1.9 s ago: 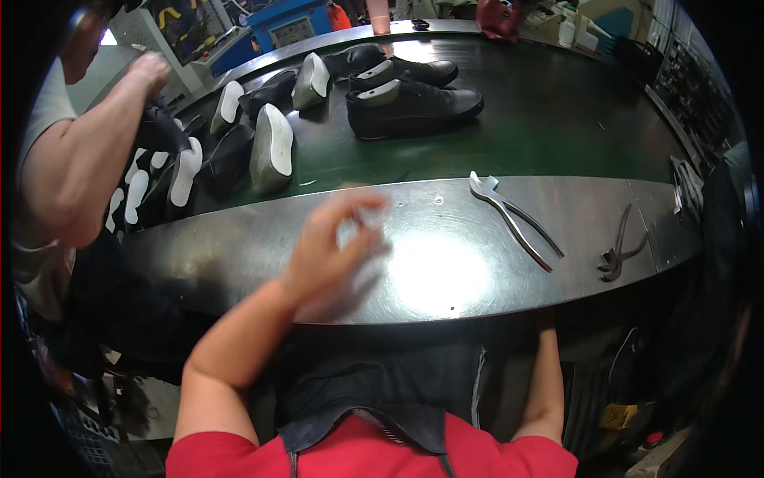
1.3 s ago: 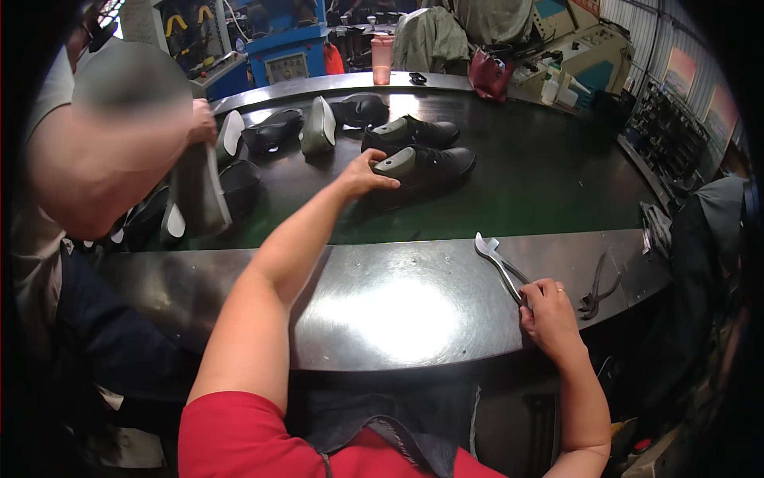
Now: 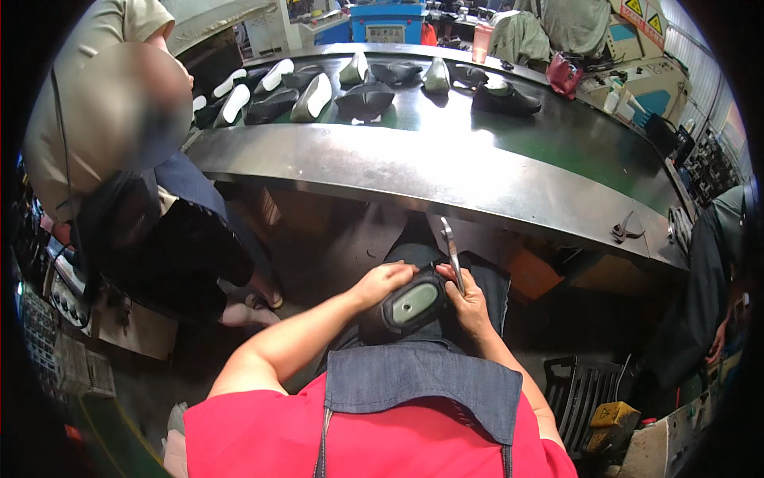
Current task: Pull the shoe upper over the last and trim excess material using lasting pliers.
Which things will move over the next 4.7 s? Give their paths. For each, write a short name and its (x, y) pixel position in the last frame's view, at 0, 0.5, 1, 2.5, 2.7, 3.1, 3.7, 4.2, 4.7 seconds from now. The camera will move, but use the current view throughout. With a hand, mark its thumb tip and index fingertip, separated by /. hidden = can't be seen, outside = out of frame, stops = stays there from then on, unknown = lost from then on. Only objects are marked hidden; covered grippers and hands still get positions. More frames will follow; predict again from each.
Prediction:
black shoe on a last with white insole: (409, 304) (422, 303) (458, 264) (473, 261) (474, 264) (474, 264) (468, 261) (469, 266) (462, 267)
silver lasting pliers: (452, 253) (462, 285) (490, 259) (511, 283) (514, 281) (514, 276) (492, 285) stops
left hand: (416, 273)/(420, 269) (397, 348)/(412, 279) (453, 292)/(452, 227) (486, 264)/(486, 222) (489, 263)/(486, 220) (492, 264)/(485, 219) (480, 259)/(481, 224) (480, 262)/(483, 226) (473, 258)/(475, 224)
right hand: (450, 285)/(445, 269) (437, 326)/(454, 288) (470, 297)/(480, 267) (518, 336)/(511, 303) (528, 340)/(516, 302) (534, 335)/(515, 297) (485, 330)/(480, 304) (491, 326)/(485, 304) (494, 333)/(484, 302)

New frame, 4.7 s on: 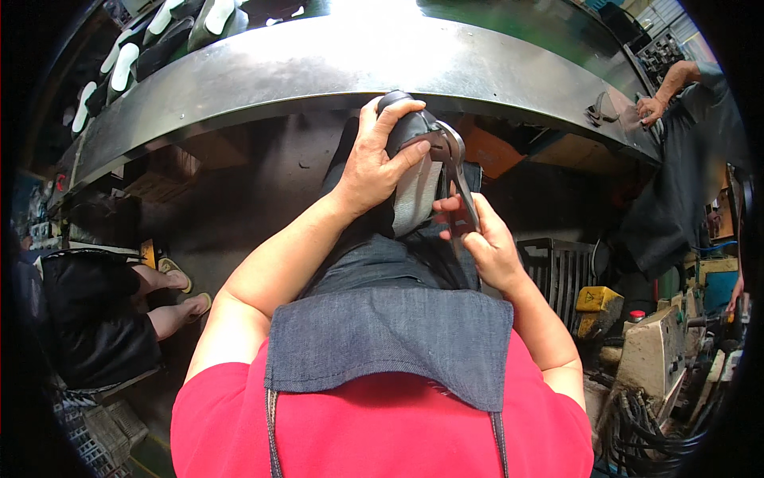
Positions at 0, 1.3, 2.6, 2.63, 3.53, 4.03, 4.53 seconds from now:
black shoe on a last with white insole: (412, 163) (403, 190) (401, 207) (400, 208) (379, 185) (399, 199) (441, 188)
silver lasting pliers: (458, 179) (444, 208) (451, 223) (448, 223) (430, 201) (442, 197) (474, 190)
left hand: (425, 150)/(421, 107) (358, 203)/(335, 156) (322, 321)/(318, 314) (321, 315)/(317, 308) (398, 240)/(359, 138) (395, 188)/(394, 131) (442, 159)/(446, 122)
right hand: (468, 237)/(448, 202) (452, 244)/(446, 229) (461, 256)/(452, 250) (462, 254)/(453, 248) (443, 241)/(428, 229) (467, 252)/(444, 233) (492, 247)/(473, 221)

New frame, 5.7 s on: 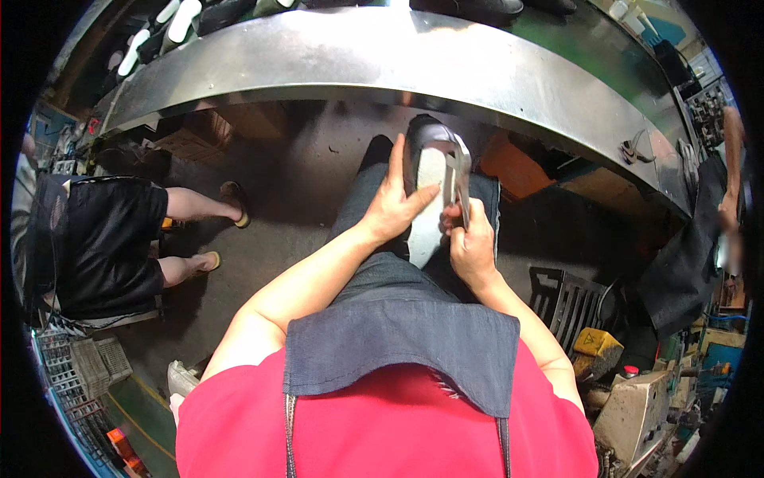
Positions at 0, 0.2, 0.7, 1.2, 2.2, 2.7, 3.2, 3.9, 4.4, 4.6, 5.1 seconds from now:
black shoe on a last with white insole: (430, 191) (430, 195) (433, 197) (438, 199) stops
silver lasting pliers: (461, 183) (468, 187) (466, 193) (465, 183) (474, 191) (477, 196) (465, 177) (460, 226) (464, 226) (484, 226) (456, 215)
left hand: (434, 189)/(399, 137) (435, 182)/(408, 137) (433, 190)/(411, 142) (441, 198)/(416, 148) (445, 195)/(418, 158) (443, 179)/(433, 159) (452, 191)/(433, 161) (433, 239)/(414, 173) (428, 201)/(422, 176) (435, 206)/(418, 174) (399, 182)/(426, 178)
right hand: (458, 227)/(453, 212) (471, 236)/(458, 209) (509, 235)/(479, 211) (514, 213)/(492, 202) (505, 218)/(498, 210) (502, 225)/(491, 215) (494, 208)/(484, 203) (495, 257)/(481, 248) (493, 253)/(487, 248) (501, 264)/(490, 255) (481, 245)/(473, 237)

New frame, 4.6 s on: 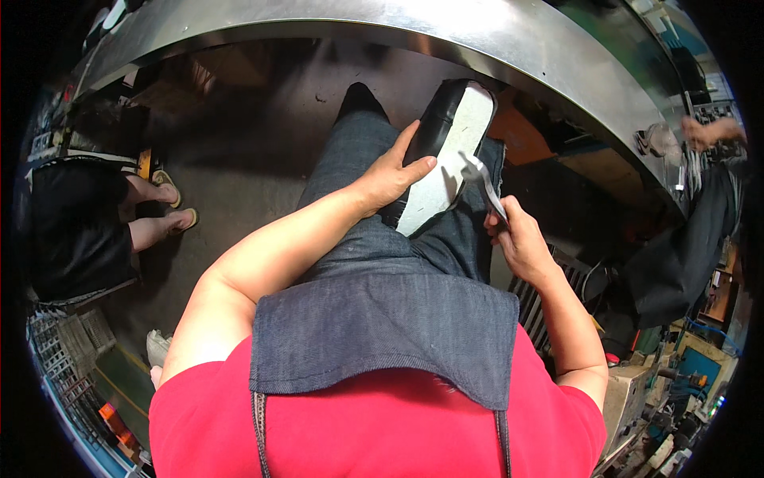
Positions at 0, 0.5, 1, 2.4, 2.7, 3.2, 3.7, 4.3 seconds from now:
black shoe on a last with white insole: (442, 157) (439, 158) (436, 158) (458, 198) (454, 173) (456, 179) (427, 154) (429, 155)
silver lasting pliers: (487, 188) (458, 172) (441, 199) (534, 120) (527, 82) (538, 195) (461, 178) (453, 171)
left hand: (437, 161)/(418, 124) (401, 130)/(428, 129) (382, 126)/(415, 132) (440, 234)/(473, 148) (441, 133)/(452, 128) (438, 184)/(452, 157) (418, 159)/(411, 140) (417, 168)/(399, 134)
right hand: (502, 230)/(492, 219) (483, 207)/(476, 198) (477, 231)/(472, 221) (532, 174)/(545, 158) (524, 114)/(538, 106) (532, 256)/(532, 230) (488, 238)/(458, 197) (491, 205)/(465, 185)

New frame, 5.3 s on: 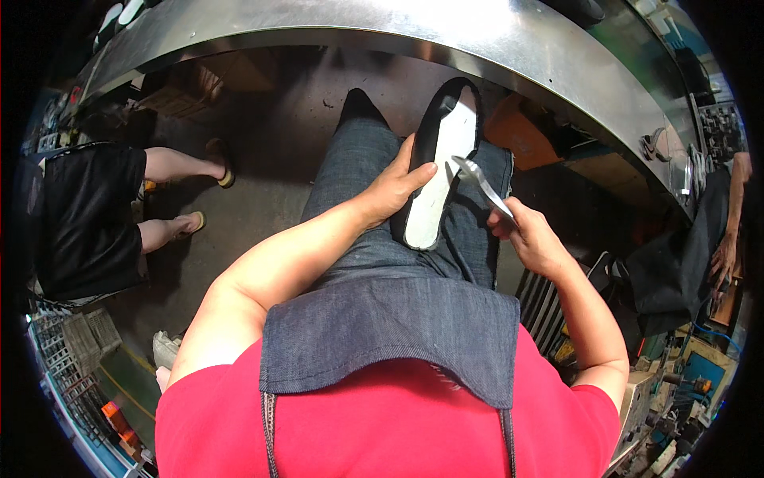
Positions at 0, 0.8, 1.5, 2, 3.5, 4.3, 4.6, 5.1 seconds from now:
silver lasting pliers: (486, 190) (479, 163) (476, 145) (475, 160) (480, 140) (470, 163) (475, 152) (474, 185)
left hand: (437, 164)/(427, 133) (436, 153)/(434, 141) (444, 146)/(434, 135) (441, 127)/(448, 128) (410, 111)/(456, 124) (401, 108)/(451, 123) (399, 107)/(451, 123) (397, 110)/(444, 124)
right hand: (511, 231)/(496, 220) (499, 210)/(483, 198) (515, 183)/(502, 178) (503, 192)/(495, 188) (492, 182)/(486, 179) (480, 200)/(480, 195) (480, 190)/(477, 186) (490, 223)/(484, 218)

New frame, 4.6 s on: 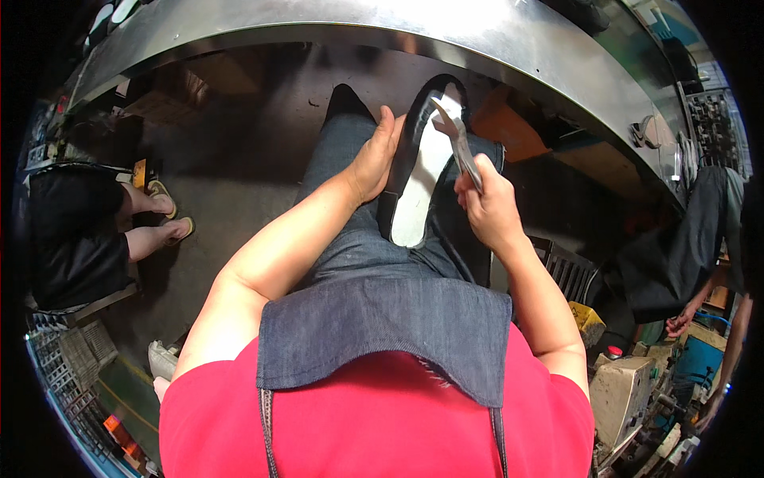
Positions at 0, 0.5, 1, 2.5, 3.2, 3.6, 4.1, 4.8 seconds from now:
black shoe on a last with white insole: (423, 161) (420, 161) (421, 158) (411, 156) (576, 118) (629, 54) stops
silver lasting pliers: (461, 146) (461, 179) (444, 191) (438, 173) (592, 221) (513, 200) (458, 194) (503, 176)
left hand: (383, 103)/(436, 118) (381, 106)/(430, 119) (412, 201)/(397, 142) (414, 180)/(394, 134) (606, 122)/(599, 102) outside outside unknown
right hand: (468, 183)/(464, 180) (479, 217)/(472, 212) (483, 220)/(469, 215) (469, 199)/(463, 198) (563, 234)/(566, 242) (502, 231)/(503, 230) (464, 222)/(459, 215) (468, 219)/(484, 210)

